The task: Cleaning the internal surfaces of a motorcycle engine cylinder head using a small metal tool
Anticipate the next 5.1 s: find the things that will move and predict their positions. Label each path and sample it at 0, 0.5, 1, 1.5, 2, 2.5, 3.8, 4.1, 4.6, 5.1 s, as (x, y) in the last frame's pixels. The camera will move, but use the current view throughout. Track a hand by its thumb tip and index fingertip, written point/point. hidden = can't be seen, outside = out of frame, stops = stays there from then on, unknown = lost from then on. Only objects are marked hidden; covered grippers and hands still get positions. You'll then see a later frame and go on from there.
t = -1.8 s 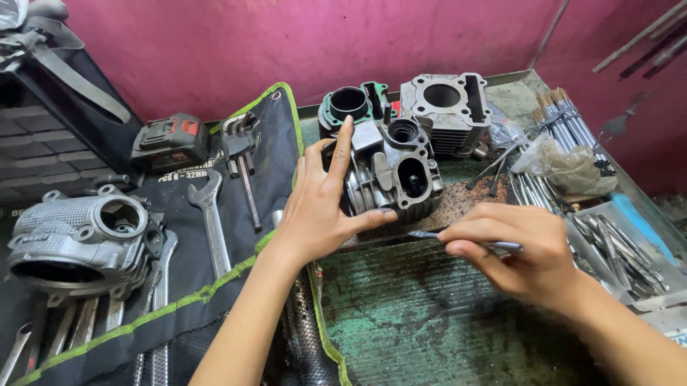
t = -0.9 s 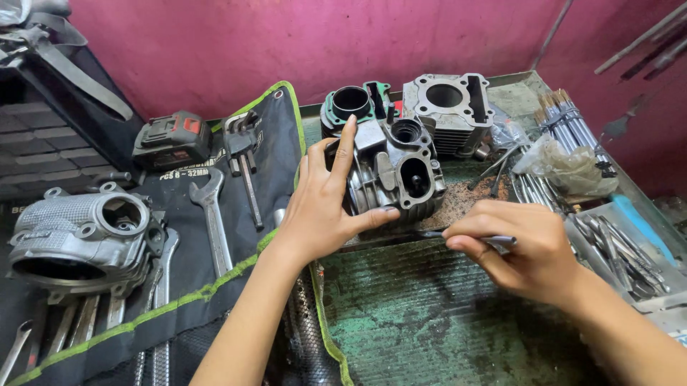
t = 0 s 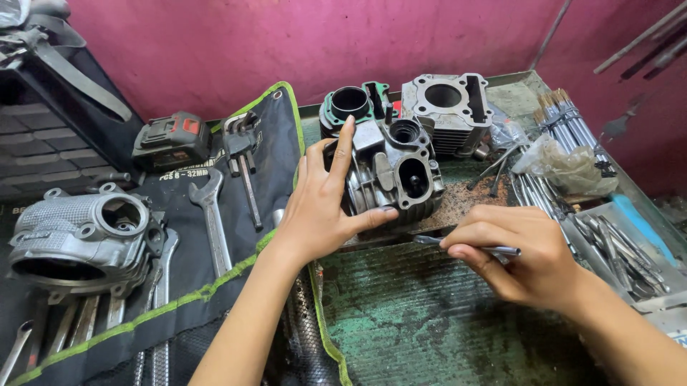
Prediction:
finned metal cylinder head: (392, 170) (392, 171) (391, 170) (389, 172) (387, 170) (382, 170) (385, 171) (384, 172) (377, 175) (378, 174)
thin metal scraping tool: (455, 244) (445, 248) (459, 246) (457, 230) (510, 219) (545, 199) (529, 216) (484, 219) (463, 225) (452, 234)
left hand: (395, 214)/(351, 120) (395, 215)/(350, 120) (394, 214)/(350, 120) (392, 214)/(346, 120) (376, 200)/(323, 114) (348, 182)/(334, 124) (380, 218)/(345, 126) (377, 220)/(340, 121) (363, 223)/(337, 124) (364, 222)/(341, 126)
right hand: (455, 250)/(448, 248) (445, 257)/(437, 253) (457, 250)/(449, 250) (458, 232)/(460, 232) (518, 209)/(500, 213) (568, 181)/(542, 190) (555, 213)/(525, 201) (483, 224)/(470, 220) (455, 235)/(451, 227) (439, 245)/(433, 235)

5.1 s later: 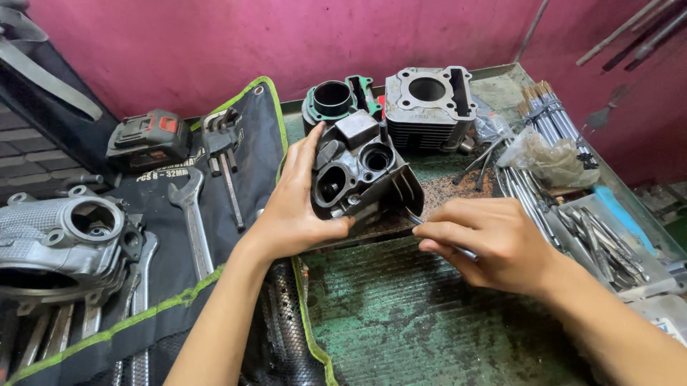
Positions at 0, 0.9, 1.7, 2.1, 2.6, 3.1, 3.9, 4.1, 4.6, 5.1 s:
thin metal scraping tool: (436, 233) (436, 231) (438, 225) (443, 227) (422, 237) (433, 231) (428, 233) stops
right hand: (423, 244)/(417, 234) (424, 244)/(420, 231) (429, 238)/(422, 227) (434, 239)/(427, 227) (413, 248)/(402, 230) (423, 246)/(414, 231) (419, 246)/(404, 231) (413, 249)/(401, 229) (414, 244)/(403, 229) (415, 249)/(407, 235)

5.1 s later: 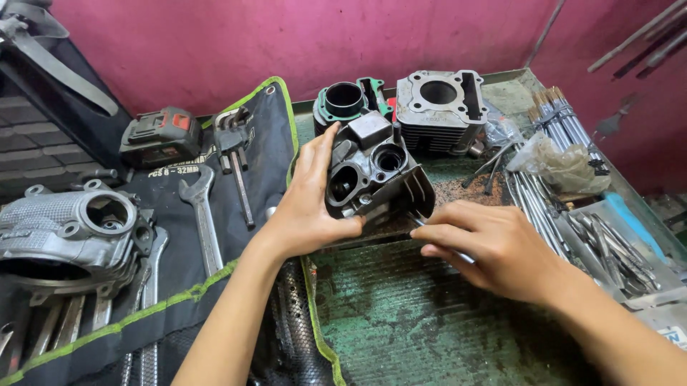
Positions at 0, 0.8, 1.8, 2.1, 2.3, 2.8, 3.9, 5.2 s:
thin metal scraping tool: (436, 234) (430, 240) (437, 231) (449, 228) (440, 230) (435, 231) (458, 228) (460, 216)
left hand: (363, 220)/(338, 123) (360, 205)/(343, 127) (364, 198)/(346, 127) (364, 199)/(346, 127) (363, 199)/(347, 128) (364, 199)/(348, 128) (368, 203)/(350, 129) (383, 212)/(354, 130)
right hand: (425, 250)/(417, 236) (418, 250)/(413, 235) (427, 237)/(416, 223) (442, 235)/(434, 226) (433, 237)/(423, 225) (425, 239)/(415, 224) (450, 231)/(442, 227) (451, 224)/(440, 213)

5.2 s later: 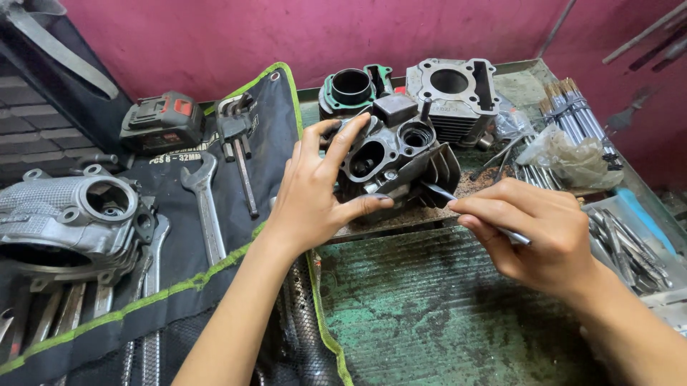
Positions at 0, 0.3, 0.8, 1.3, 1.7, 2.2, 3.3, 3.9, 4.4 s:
thin metal scraping tool: (472, 209) (461, 211) (456, 214) (459, 214) (457, 213) (454, 213) (460, 209) (463, 212) (477, 229)
right hand: (463, 217)/(451, 205) (450, 216)/(440, 205) (445, 219)/(437, 209) (447, 219)/(438, 211) (448, 216)/(442, 210) (445, 218)/(435, 208) (451, 214)/(441, 206) (454, 217)/(444, 208) (476, 232)/(460, 230)

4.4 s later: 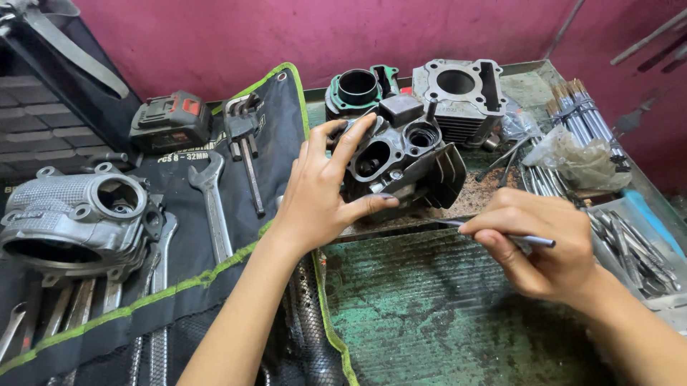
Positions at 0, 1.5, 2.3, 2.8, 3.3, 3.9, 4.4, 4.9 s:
thin metal scraping tool: (483, 229) (466, 236) (466, 236) (488, 219) (467, 210) (473, 206) (484, 219) (466, 214)
right hand: (483, 233)/(466, 230) (464, 247)/(449, 235) (462, 243)/(448, 236) (484, 220)/(472, 219) (455, 215)/(449, 207) (466, 209)/(453, 202) (480, 220)/(466, 217) (454, 221)/(443, 207)

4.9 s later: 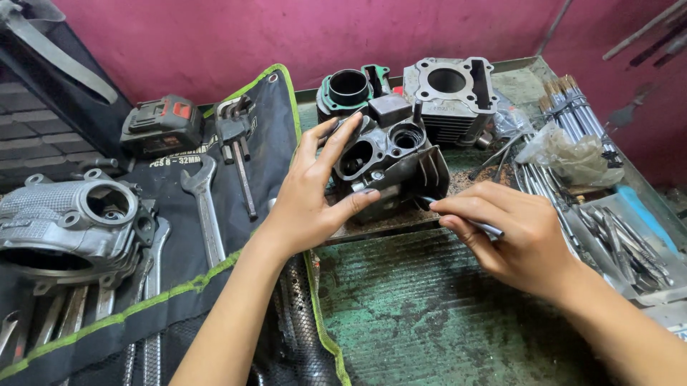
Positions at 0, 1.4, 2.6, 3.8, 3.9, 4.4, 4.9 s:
finned metal cylinder head: (389, 157) (386, 158) (375, 161) stops
thin metal scraping tool: (456, 213) (476, 224) (525, 197) (530, 210) (524, 214) (516, 214) (509, 195)
left hand: (376, 195)/(358, 118) (371, 191)/(358, 117) (363, 196)/(355, 116) stops
right hand: (445, 221)/(434, 207) (471, 229)/(455, 217) (577, 213)/(524, 194) (571, 219)/(526, 208) (559, 215)/(520, 209) (545, 214)/(510, 213) (543, 208)/(505, 192)

